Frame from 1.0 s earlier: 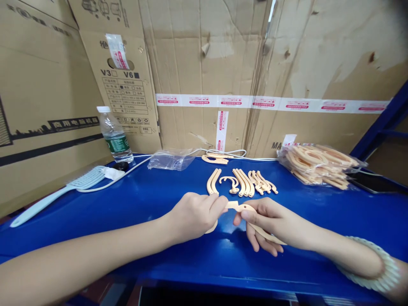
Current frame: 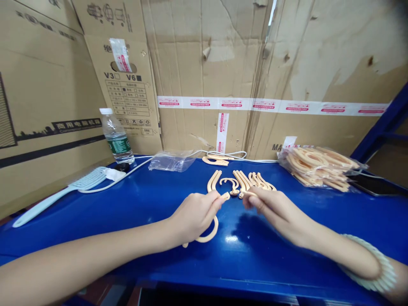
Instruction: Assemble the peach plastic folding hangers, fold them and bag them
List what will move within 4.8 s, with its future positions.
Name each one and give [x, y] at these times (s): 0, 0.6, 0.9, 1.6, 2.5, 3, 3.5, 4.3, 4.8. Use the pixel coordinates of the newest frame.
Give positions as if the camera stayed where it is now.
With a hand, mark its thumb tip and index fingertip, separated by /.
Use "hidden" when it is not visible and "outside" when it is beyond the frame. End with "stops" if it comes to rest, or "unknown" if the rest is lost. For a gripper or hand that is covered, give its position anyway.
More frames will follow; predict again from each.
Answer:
peach folding hanger: [207, 214] [212, 208] [217, 204] [219, 202] [217, 217] [206, 180] [209, 185] [207, 173] [207, 173]
small peach hanger end piece: [247, 195] [266, 181] hidden hidden hidden hidden hidden hidden hidden
peach hanger hook: hidden hidden hidden hidden hidden [253, 187] [236, 185] [229, 182] [229, 182]
left hand: [222, 198]/[218, 210] [216, 186]/[216, 188] [220, 187]/[214, 186] [216, 187]/[207, 171] [225, 226]/[223, 234] [209, 189]/[212, 191] [212, 199]/[219, 193] [221, 223]/[224, 193] [220, 223]/[224, 193]
right hand: [250, 197]/[250, 212] [270, 181]/[255, 184] [253, 214]/[235, 202] [242, 218]/[236, 212] [236, 244]/[235, 236] [249, 193]/[245, 192] [238, 191]/[229, 188] [273, 194]/[256, 186] [288, 200]/[257, 185]

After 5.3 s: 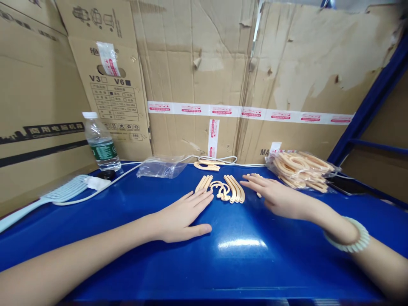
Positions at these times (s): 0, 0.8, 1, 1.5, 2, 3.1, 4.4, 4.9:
peach folding hanger: [208, 162] [208, 162] [208, 162] [210, 160] [206, 156] [228, 213] [204, 249] [203, 242]
small peach hanger end piece: hidden hidden hidden hidden hidden hidden [254, 215] [277, 218]
left hand: [211, 231]/[215, 199] [207, 214]/[208, 187] [208, 214]/[208, 189] [209, 165]/[209, 160] [209, 157]/[207, 154] [227, 214]/[223, 196] [223, 223]/[221, 237] [228, 216]/[222, 234]
right hand: [270, 200]/[239, 183] [228, 220]/[215, 196] [224, 215]/[218, 188] [231, 215]/[222, 209] [241, 203]/[232, 201] [229, 207]/[224, 205] [237, 219]/[229, 226] [252, 206]/[243, 213]

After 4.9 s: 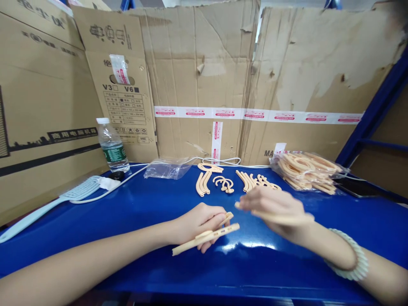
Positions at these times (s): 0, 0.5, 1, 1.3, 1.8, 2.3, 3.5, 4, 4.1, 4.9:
peach folding hanger: [205, 238] [216, 215] [215, 217] [221, 209] [216, 209] [213, 206] [213, 206] [215, 203] stops
small peach hanger end piece: [277, 218] [265, 172] hidden hidden hidden hidden hidden hidden hidden hidden
peach hanger arm: hidden hidden hidden [234, 195] [250, 198] [251, 176] [239, 180] stops
left hand: [230, 215]/[225, 233] [215, 193]/[222, 190] [214, 192]/[222, 190] [225, 199]/[226, 202] [223, 195]/[223, 207] [218, 190]/[219, 203] [220, 203]/[220, 197] [223, 203]/[221, 196] [222, 203]/[221, 196] [212, 199]/[219, 190]
right hand: [253, 205]/[244, 212] [267, 182]/[260, 176] [229, 241]/[222, 241] [228, 224]/[228, 225] [233, 220]/[235, 227] [248, 186]/[240, 190] [237, 207]/[221, 199] [239, 219]/[223, 218] [239, 221]/[223, 220] [238, 193]/[239, 193]

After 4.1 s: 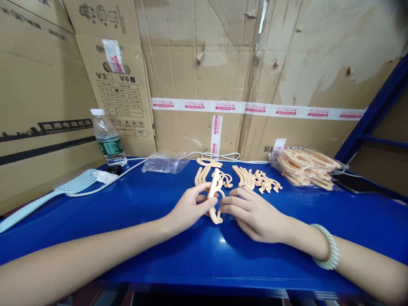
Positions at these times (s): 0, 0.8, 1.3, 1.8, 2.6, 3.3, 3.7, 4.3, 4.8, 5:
peach folding hanger: [214, 198] [214, 196] [217, 209] [216, 211] [205, 205] [212, 203] [215, 208] [218, 220] [194, 177] [193, 179]
small peach hanger end piece: hidden [247, 207] [250, 228] [241, 215] [268, 173] hidden hidden hidden hidden hidden
peach hanger hook: hidden hidden hidden hidden hidden hidden hidden [240, 211] [247, 188] [246, 188]
left hand: [221, 198]/[220, 190] [211, 194]/[218, 185] [215, 208]/[212, 211] [219, 210]/[210, 217] [212, 186]/[212, 186] [212, 185]/[207, 179] [225, 221]/[226, 218] [218, 219]/[216, 230] [201, 185]/[209, 186] [196, 183]/[203, 188]
right hand: [237, 215]/[221, 214] [237, 188]/[238, 188] [227, 209]/[229, 223] [228, 215]/[232, 226] [264, 171]/[262, 177] [233, 220]/[229, 214] [229, 226]/[230, 221] [225, 234]/[225, 230] [238, 192]/[238, 196] [238, 193]/[237, 195]

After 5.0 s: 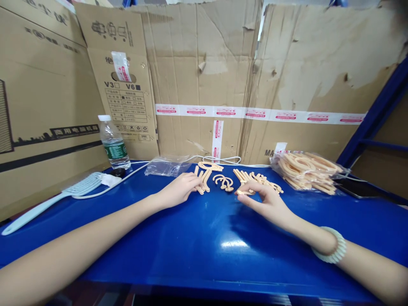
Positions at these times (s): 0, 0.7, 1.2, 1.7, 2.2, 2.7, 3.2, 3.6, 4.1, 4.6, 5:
peach hanger hook: [246, 191] [226, 183] [235, 183] [225, 181] [222, 181] hidden hidden hidden hidden hidden hidden
left hand: [197, 186]/[205, 191] [202, 192]/[204, 190] [201, 192]/[199, 192] [201, 191]/[200, 192] [203, 192]/[205, 189] [227, 197]/[226, 188] [215, 175]/[216, 171] [224, 176]/[224, 173] [219, 160]/[217, 158] [218, 169]/[219, 165] [224, 168]/[223, 164]
right hand: [238, 196]/[237, 198] [230, 187]/[225, 185] [236, 188]/[233, 185] [233, 189]/[225, 185] [233, 190]/[224, 185] [235, 189]/[226, 184] [235, 189]/[227, 184] [236, 189]/[227, 186] [239, 188]/[227, 186] [231, 253]/[220, 249] [237, 228]/[223, 229]

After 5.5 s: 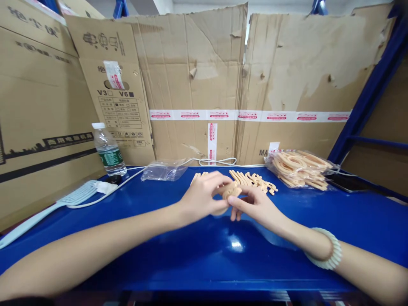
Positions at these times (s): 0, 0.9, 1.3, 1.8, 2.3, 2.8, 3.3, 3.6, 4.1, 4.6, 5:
peach folding hanger: [224, 192] [209, 201] [209, 212] [199, 230] [198, 243] [199, 217] [206, 206] [207, 207] [207, 210] [196, 240] [203, 229]
small peach hanger end piece: hidden hidden hidden [245, 208] [246, 219] [264, 159] [263, 176] hidden hidden hidden hidden
left hand: [233, 198]/[232, 188] [200, 182]/[197, 184] [215, 206]/[216, 201] [221, 215]/[221, 215] [217, 216]/[218, 230] [214, 196]/[215, 196] [207, 191]/[207, 185] [208, 193]/[209, 184] [207, 193]/[211, 187] [204, 188]/[214, 193] [205, 189]/[212, 186]
right hand: [227, 197]/[226, 202] [234, 190]/[236, 195] [229, 200]/[236, 196] [226, 208]/[227, 213] [231, 214]/[221, 221] [258, 172]/[256, 173] [264, 179]/[263, 179] [253, 177]/[248, 174] [225, 226]/[221, 228] [221, 222]/[219, 221] [224, 212]/[225, 212]

